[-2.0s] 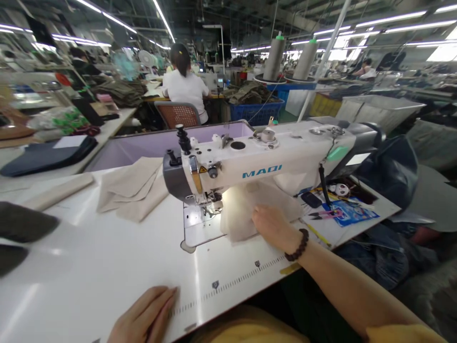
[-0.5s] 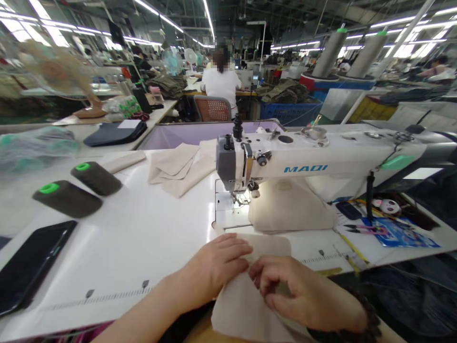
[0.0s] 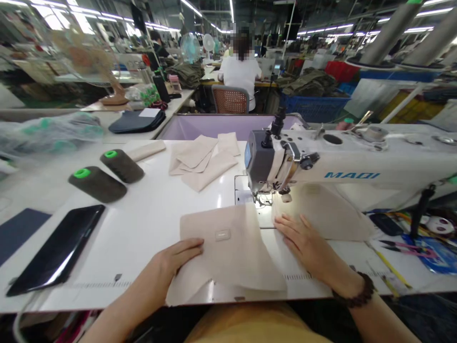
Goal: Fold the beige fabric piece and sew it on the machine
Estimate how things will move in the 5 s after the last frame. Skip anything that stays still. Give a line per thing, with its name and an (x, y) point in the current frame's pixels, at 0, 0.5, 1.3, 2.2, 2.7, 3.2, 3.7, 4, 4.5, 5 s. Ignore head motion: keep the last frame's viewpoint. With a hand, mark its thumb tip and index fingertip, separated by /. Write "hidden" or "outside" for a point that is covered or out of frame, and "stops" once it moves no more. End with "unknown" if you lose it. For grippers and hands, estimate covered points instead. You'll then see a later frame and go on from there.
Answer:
beige fabric piece: (223, 252) (225, 245) (226, 236) (225, 235) (226, 236) (227, 238) (227, 237) (224, 236) (229, 232) (235, 202)
left hand: (189, 277)/(206, 253) (191, 263)/(201, 253) (196, 241)/(200, 233) (195, 236)/(198, 230) (194, 236)/(199, 229) (191, 237)/(196, 232) (194, 233)/(195, 235) (202, 234)/(214, 227) (222, 240)/(222, 216) (243, 223)/(243, 206)
right hand: (288, 237)/(272, 227) (263, 248)/(255, 243) (263, 240)/(257, 238) (262, 239)/(258, 233) (262, 238)/(258, 233) (261, 240)/(260, 234) (253, 236)/(261, 238) (254, 235)/(243, 228) (239, 250)/(235, 231) (254, 235)/(251, 230)

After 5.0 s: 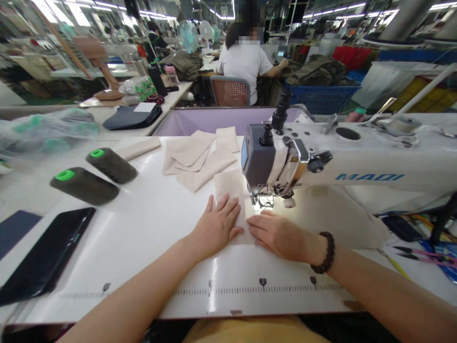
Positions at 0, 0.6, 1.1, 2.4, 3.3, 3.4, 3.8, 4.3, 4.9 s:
beige fabric piece: (233, 205) (240, 194) (239, 189) (235, 183) (214, 214) (215, 219) (215, 216) (218, 199) (218, 192)
left hand: (241, 228)/(241, 209) (251, 215)/(253, 207) (249, 212)/(252, 205) (250, 210)/(251, 210) (255, 238)/(249, 236) (253, 241)/(251, 240) (251, 239)/(256, 233) (249, 220)/(254, 214) (247, 210)/(252, 208)
right hand: (252, 242)/(249, 236) (262, 229)/(259, 221) (263, 228)/(258, 218) (262, 222)/(257, 211) (269, 217)/(258, 214) (269, 221)/(259, 222) (267, 231)/(265, 236) (270, 217)/(260, 215) (270, 218)/(261, 216)

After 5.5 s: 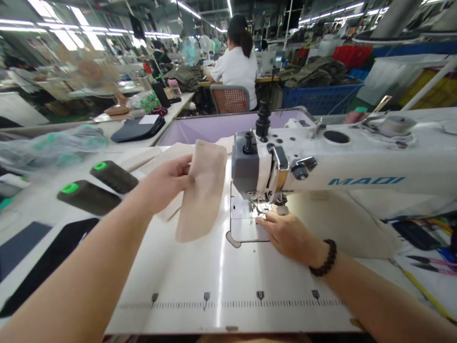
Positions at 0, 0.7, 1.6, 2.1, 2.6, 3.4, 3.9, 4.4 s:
beige fabric piece: (203, 189) (238, 214) (235, 198) (237, 200) (233, 192) (225, 185) (215, 232) (216, 224)
left hand: (203, 183)/(212, 163) (248, 238)/(251, 229) (247, 218)/(252, 216) (252, 229)/(255, 229) (249, 222)/(254, 221) (248, 221)/(247, 220) (251, 252)/(257, 248) (248, 245)/(256, 233)
right hand: (269, 228)/(258, 224) (265, 238)/(262, 240) (268, 226)/(257, 221) (263, 231)/(258, 233) (269, 226)/(259, 226) (269, 226)/(257, 222) (266, 240)/(263, 245) (267, 236)/(264, 241)

